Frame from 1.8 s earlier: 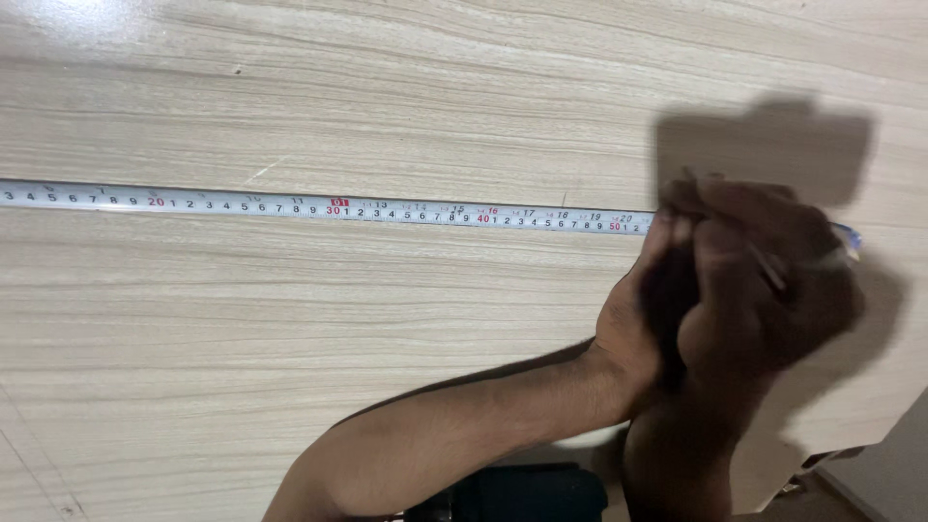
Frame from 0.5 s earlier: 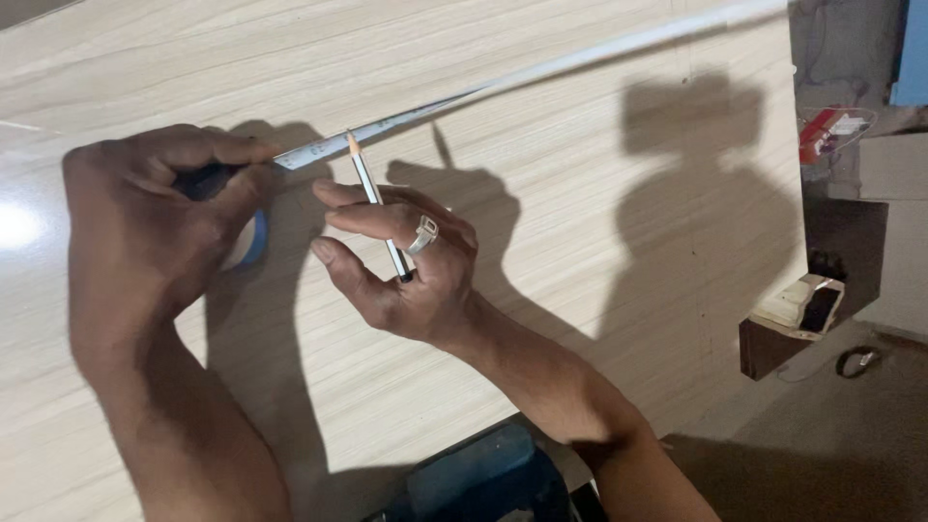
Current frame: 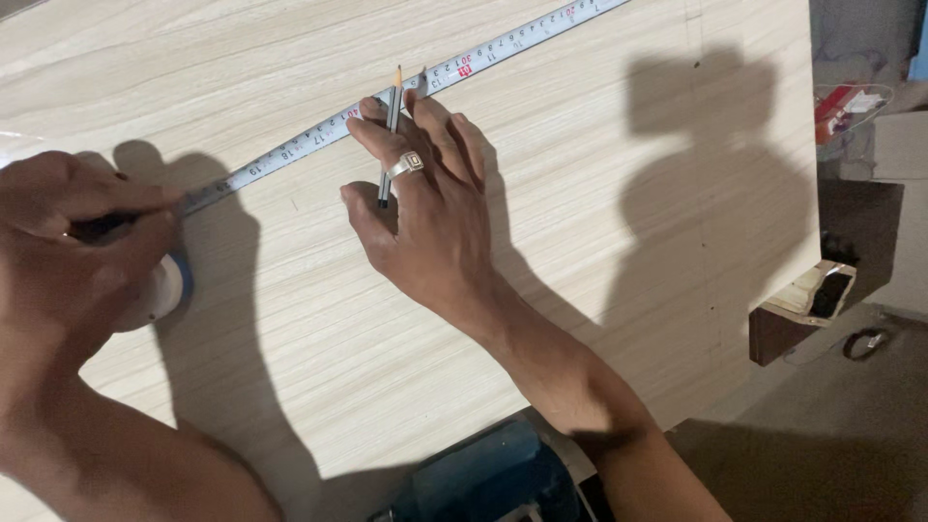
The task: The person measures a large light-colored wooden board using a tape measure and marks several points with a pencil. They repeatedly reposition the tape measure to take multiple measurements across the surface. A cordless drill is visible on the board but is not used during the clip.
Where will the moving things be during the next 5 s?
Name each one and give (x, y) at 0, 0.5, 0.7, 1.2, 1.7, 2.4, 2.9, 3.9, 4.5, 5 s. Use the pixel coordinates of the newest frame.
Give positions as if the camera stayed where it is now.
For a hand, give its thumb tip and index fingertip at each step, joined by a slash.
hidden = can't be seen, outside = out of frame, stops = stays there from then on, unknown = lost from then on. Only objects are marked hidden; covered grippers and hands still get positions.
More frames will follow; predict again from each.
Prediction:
blue and white tape measure: (157, 283) (140, 290) (145, 290) (151, 300) (158, 302) (158, 307) (162, 309) (172, 303) (174, 302) (172, 293)
black and white striped pencil: (390, 138) (428, 145) (437, 146) (429, 157) (428, 152) (427, 150) (410, 166) (404, 191) (432, 179) (462, 153)
left hand: (173, 220)/(158, 201) (172, 226)/(165, 203) (184, 229)/(179, 196) (187, 238)/(176, 212) (192, 233)/(178, 214) (197, 230)/(178, 212) (194, 229)/(180, 212) (189, 231)/(183, 217) (192, 223)/(179, 211) (194, 210)/(180, 190)
right hand: (352, 194)/(359, 126) (376, 171)/(387, 142) (395, 171)/(398, 153) (394, 168)/(392, 165) (398, 167)/(390, 161) (395, 161)/(397, 146) (407, 182)/(400, 148) (407, 190)/(397, 191) (425, 181)/(408, 157) (426, 147)/(429, 136)

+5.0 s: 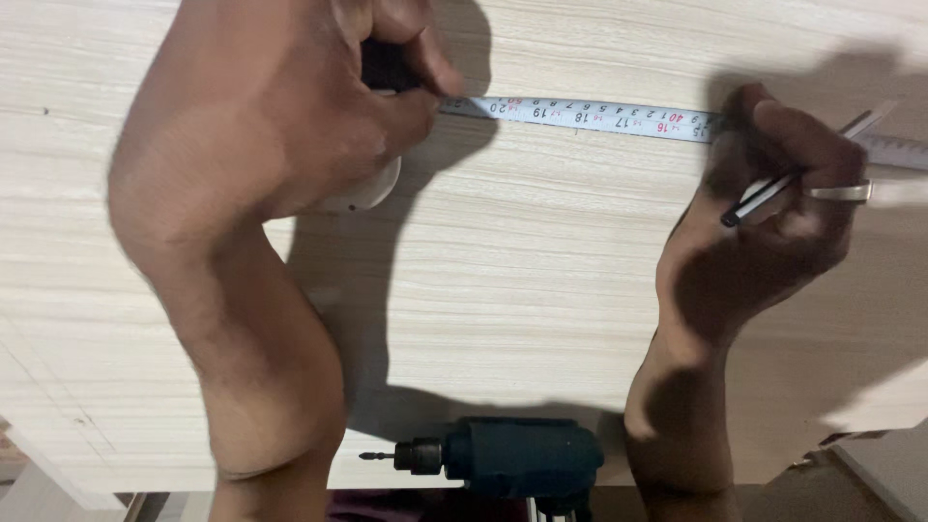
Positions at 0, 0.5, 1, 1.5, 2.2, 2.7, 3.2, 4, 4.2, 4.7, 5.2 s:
blue and white tape measure: (368, 181) (284, 153) (205, 132) (211, 137) (230, 134) (242, 126) (240, 122) (240, 132) (244, 138) (238, 138) (235, 135)
black and white striped pencil: (798, 171) (801, 175) (814, 155) (808, 128) (734, 133) (704, 128) (709, 135) (720, 139) (716, 142) (713, 145) (751, 151)
left hand: (449, 94)/(451, 63) (360, 121)/(286, 66) (266, 112)/(262, 91) (265, 116)/(271, 90) (276, 110)/(291, 87) (278, 112)/(299, 80) (285, 126)/(297, 79) (279, 117)/(291, 76) (277, 113)/(291, 76) (279, 110)/(288, 71) (280, 126)/(298, 90)
right hand: (744, 137)/(764, 127) (716, 135)/(759, 133) (718, 125)/(761, 122) (717, 117)/(768, 81) (707, 115)/(693, 96) (693, 101)/(675, 105) (696, 114)/(686, 125) (694, 115)/(683, 131) (693, 115)/(683, 125) (681, 122)/(681, 140) (750, 127)/(720, 136)

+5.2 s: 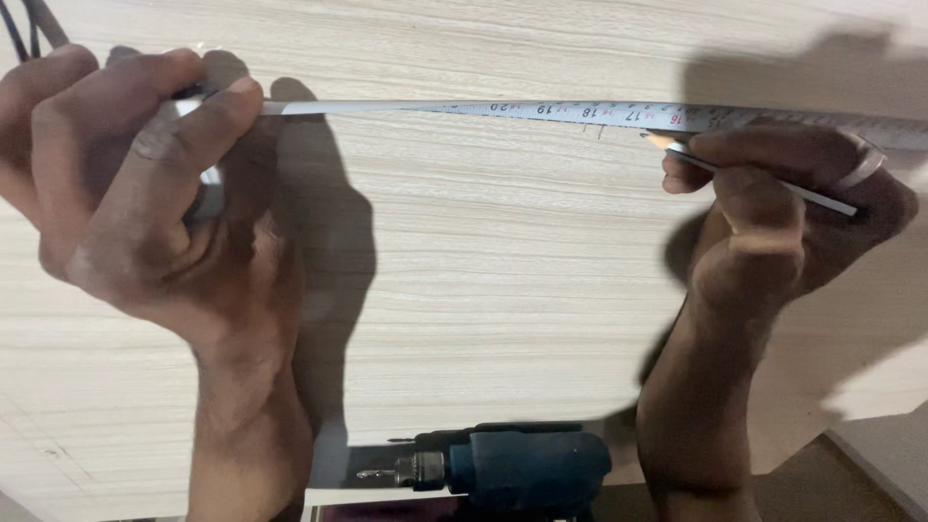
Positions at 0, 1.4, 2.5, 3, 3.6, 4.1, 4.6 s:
blue and white tape measure: (204, 177) (502, 352) (645, 249) (827, 203) (678, 198) (880, 222) (887, 213)
black and white striped pencil: (751, 174) (557, 288) (681, 175) (871, 175) (735, 241) (637, 235) (647, 225)
left hand: (254, 161)/(268, 127) (352, 319)/(372, 310) (513, 382)/(497, 328) (726, 287)/(731, 171) (715, 294)/(755, 228) (697, 345)/(728, 275) (677, 318)/(699, 260)
right hand: (750, 150)/(718, 157) (481, 322)/(515, 269) (594, 225)/(632, 234) (753, 210)/(806, 183) (635, 226)/(693, 190) (612, 211)/(659, 206) (612, 204)/(618, 208)

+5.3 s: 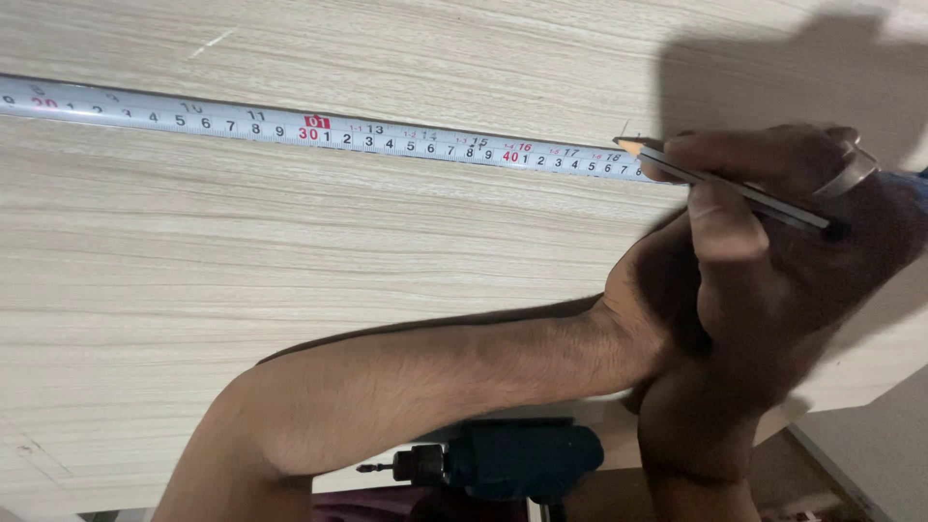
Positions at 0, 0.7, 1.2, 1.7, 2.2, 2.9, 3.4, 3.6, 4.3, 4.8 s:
blue and white tape measure: (911, 194) outside (917, 206) (896, 199) (923, 222) (720, 180) outside (886, 244) (793, 252) (823, 274)
black and white striped pencil: (728, 186) (727, 203) (723, 207) (715, 204) (720, 203) (918, 170) (881, 195) (778, 169) (624, 466) hidden
left hand: (722, 312)/(737, 255) (715, 303)/(730, 256) (697, 319)/(708, 279) (698, 324)/(718, 272) (694, 316)/(700, 271) (682, 305)/(752, 237) (743, 305)/(792, 224) (746, 343)/(729, 233) (679, 315)/(717, 229) (715, 331)/(757, 234)
right hand: (697, 172)/(691, 171) (720, 207)/(751, 199) (713, 201)/(713, 198) (710, 186)/(693, 190) (721, 188)/(738, 181) (927, 203)/outside (857, 148)/(869, 103) (743, 156)/(753, 123) (576, 478)/(596, 433) (510, 506)/(590, 456)

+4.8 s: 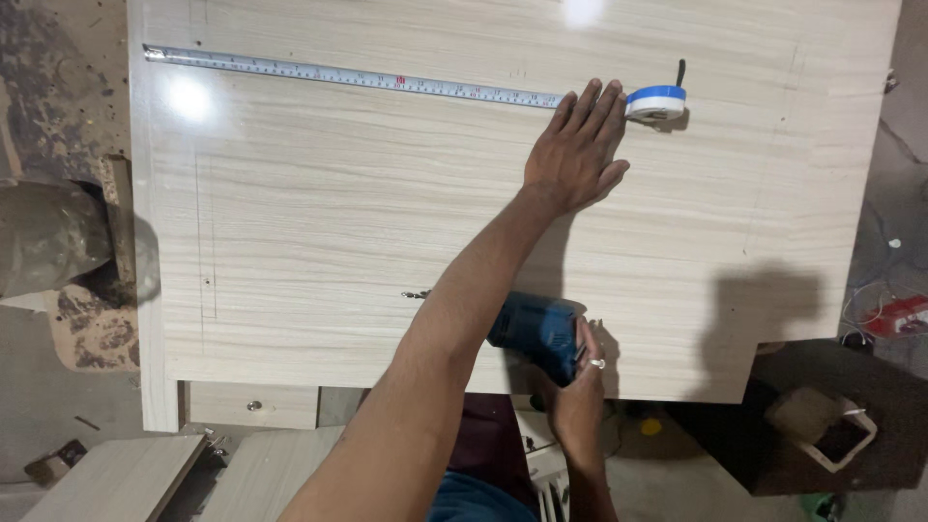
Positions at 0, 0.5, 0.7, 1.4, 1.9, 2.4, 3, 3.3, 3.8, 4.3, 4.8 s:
blue and white tape measure: (655, 104) (615, 139) (571, 202) (578, 297) (619, 278) (639, 224) (670, 239) (674, 234) (672, 235) (667, 237) (665, 231)
black and white striped pencil: hidden hidden hidden hidden (536, 259) (498, 198) (506, 188) (507, 187) (506, 188) (499, 188) (498, 185)
blue electric drill: (539, 331) (638, 336) (674, 320) (698, 261) (661, 241) stops
left hand: (627, 162)/(622, 94) (585, 191)/(579, 133) (552, 247)/(546, 194) (543, 329)/(550, 286) (572, 318)/(575, 280) (595, 277)/(586, 248) (606, 306)/(609, 271) (605, 311)/(614, 275) (606, 315)/(616, 274) (603, 309)/(613, 269) (602, 308)/(613, 269)
right hand: (527, 366)/(586, 323) (632, 381)/(658, 381) (664, 356)/(683, 359) (708, 300)/(742, 305) (537, 252)/(531, 254) (494, 193)/(492, 188) (497, 184)/(501, 184) (495, 183)/(503, 183) (499, 185)/(500, 184) (489, 180)/(496, 182) (485, 184)/(492, 182)

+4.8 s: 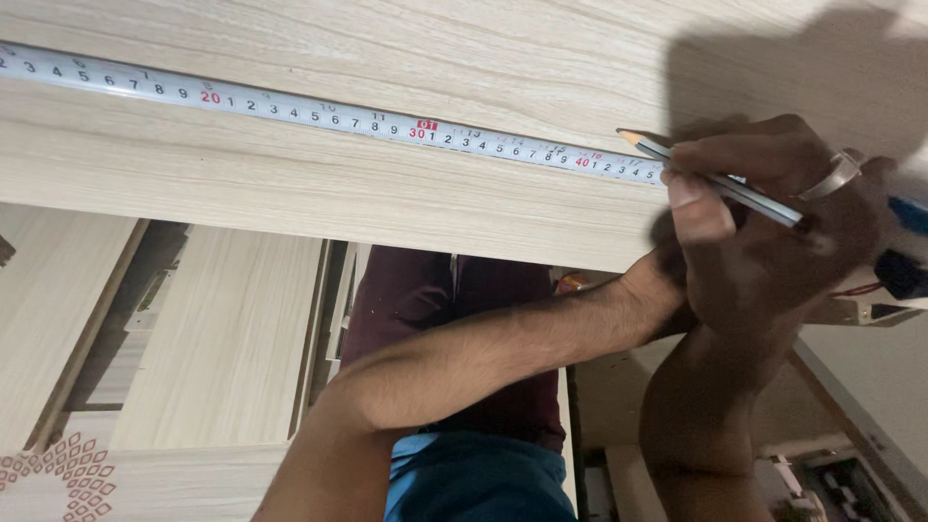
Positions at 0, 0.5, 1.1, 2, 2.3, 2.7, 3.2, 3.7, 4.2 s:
blue and white tape measure: (909, 220) (673, 178) (679, 173) outside outside outside outside outside outside
black and white striped pencil: (716, 178) (821, 177) (861, 187) (774, 205) (738, 193) (724, 194) (724, 188) (734, 194) (733, 198)
left hand: (719, 290)/(769, 246) (717, 265)/(749, 212) (705, 240)/(750, 208) (708, 252)/(766, 229) (694, 234)/(738, 212) (722, 271)/(760, 248) (702, 240)/(749, 222) (707, 257)/(749, 229) (704, 202)/(762, 201)
right hand: (683, 166)/(696, 157) (820, 186)/(808, 150) (896, 205)/(850, 167) (778, 191)/(753, 183) (757, 181)/(723, 182) (731, 171)/(704, 165) (739, 166)/(714, 169) (750, 175)/(736, 167) (755, 175)/(717, 178)

